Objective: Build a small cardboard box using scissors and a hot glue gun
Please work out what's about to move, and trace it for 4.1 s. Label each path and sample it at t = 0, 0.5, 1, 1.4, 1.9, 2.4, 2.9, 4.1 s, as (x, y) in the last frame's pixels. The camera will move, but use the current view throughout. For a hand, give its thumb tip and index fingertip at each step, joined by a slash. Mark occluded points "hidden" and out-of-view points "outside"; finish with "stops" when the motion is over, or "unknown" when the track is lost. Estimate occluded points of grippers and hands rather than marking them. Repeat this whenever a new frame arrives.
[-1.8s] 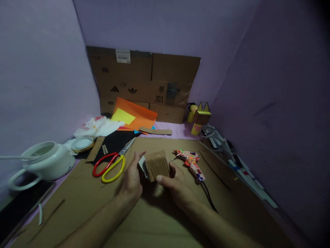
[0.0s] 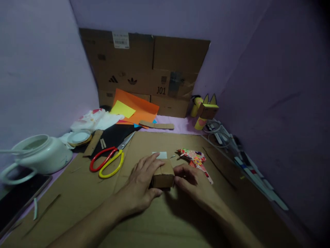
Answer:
small brown cardboard box: (163, 174) (162, 176) (164, 176) (165, 177) (160, 167) (155, 170) (156, 172) (154, 170)
left hand: (157, 190)/(165, 164) (159, 195)/(165, 164) (158, 182)/(165, 164) (158, 180)/(165, 163) (160, 180)/(155, 154) (149, 175)/(157, 158) (146, 178)/(160, 157) (147, 175)/(156, 156)
right hand: (177, 180)/(172, 176) (169, 190)/(164, 165) (168, 190)/(164, 165) (167, 190)/(165, 167) (160, 187)/(167, 166) (181, 171)/(178, 155) (168, 175)/(163, 161) (190, 167)/(197, 165)

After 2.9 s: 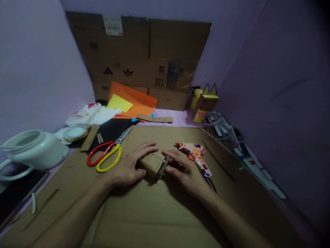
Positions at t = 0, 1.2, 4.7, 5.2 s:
left hand: (144, 171)/(158, 150) (145, 168)/(153, 149) (146, 180)/(162, 159) (146, 177)/(161, 158)
right hand: (166, 168)/(161, 153) (189, 160)/(196, 158) unknown

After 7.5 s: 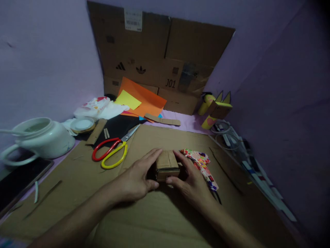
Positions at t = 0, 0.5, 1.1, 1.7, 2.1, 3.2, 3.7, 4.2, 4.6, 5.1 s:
left hand: (155, 183)/(162, 149) (162, 185)/(164, 152) (158, 184)/(168, 157) (160, 184)/(163, 153) (161, 183)/(166, 156) (162, 171)/(160, 149) (163, 179)/(162, 162) (168, 183)/(167, 154) (167, 184)/(165, 156) (170, 182)/(162, 154)
right hand: (165, 178)/(172, 151) (162, 189)/(172, 153) (166, 189)/(171, 155) (165, 186)/(171, 153) (166, 186)/(171, 153) (183, 164)/(166, 157) (172, 170)/(178, 149) (168, 181)/(177, 151) (166, 183)/(176, 149) (171, 180)/(179, 149)

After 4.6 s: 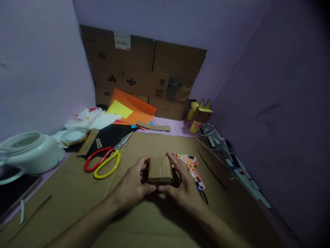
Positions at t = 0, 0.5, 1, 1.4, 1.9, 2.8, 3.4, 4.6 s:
small brown cardboard box: (160, 170) (161, 168) (165, 170) (165, 169) (164, 170) (164, 169) (161, 167) (152, 160)
left hand: (159, 187)/(156, 160) (161, 185)/(154, 160) (169, 186)/(158, 161) (167, 185)/(159, 159) (164, 185)/(160, 160) (167, 186)/(163, 161) (161, 183)/(159, 158) (147, 160)/(150, 159)
right hand: (158, 186)/(166, 154) (162, 183)/(168, 153) (164, 181)/(169, 155) (163, 183)/(169, 157) (163, 182)/(168, 158) (165, 181)/(170, 156) (164, 178)/(167, 154) (169, 176)/(163, 157)

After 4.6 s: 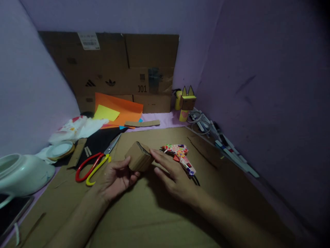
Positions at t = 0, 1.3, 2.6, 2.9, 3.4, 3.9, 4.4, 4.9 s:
colorful patterned hot glue gun: (178, 153) (196, 143) (173, 172) (175, 171) (178, 166) (179, 164) (178, 163) (179, 146)
left hand: (134, 159)/(140, 157) (138, 168)/(130, 149) (134, 171)/(131, 149) (136, 170)/(131, 148) (137, 167)/(129, 148) (137, 166)/(129, 147) (137, 166)/(128, 147) (138, 168)/(131, 150)
right hand: (157, 170)/(149, 152) (189, 160)/(184, 159) (171, 190)/(165, 172) (174, 189)/(169, 174) (177, 183)/(174, 178) (178, 179)/(174, 177) (177, 178)/(174, 176) (177, 157)/(176, 152)

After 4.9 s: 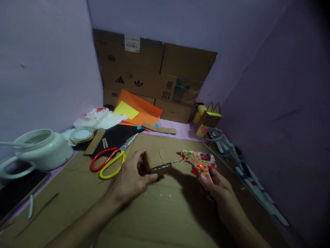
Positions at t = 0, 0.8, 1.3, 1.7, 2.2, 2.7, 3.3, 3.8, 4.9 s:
small brown cardboard box: (158, 163) (168, 173) (169, 174) (169, 175) (168, 175) (168, 175) (168, 177) (168, 178) (177, 169)
colorful patterned hot glue gun: (200, 163) (185, 158) stops
left hand: (155, 174)/(150, 152) (165, 190)/(164, 161) (163, 193)/(162, 161) (156, 190)/(161, 164) (156, 188)/(161, 163) (159, 187)/(160, 164) (156, 188)/(160, 166) (156, 192)/(161, 170) (162, 184)/(161, 164)
right hand: (197, 174)/(194, 167) (172, 192)/(177, 150) (165, 189)/(169, 163) (165, 189)/(168, 162) (165, 188)/(168, 160) (165, 192)/(170, 159) (166, 193)/(170, 161) (166, 196)/(169, 163) (185, 172)/(179, 153)

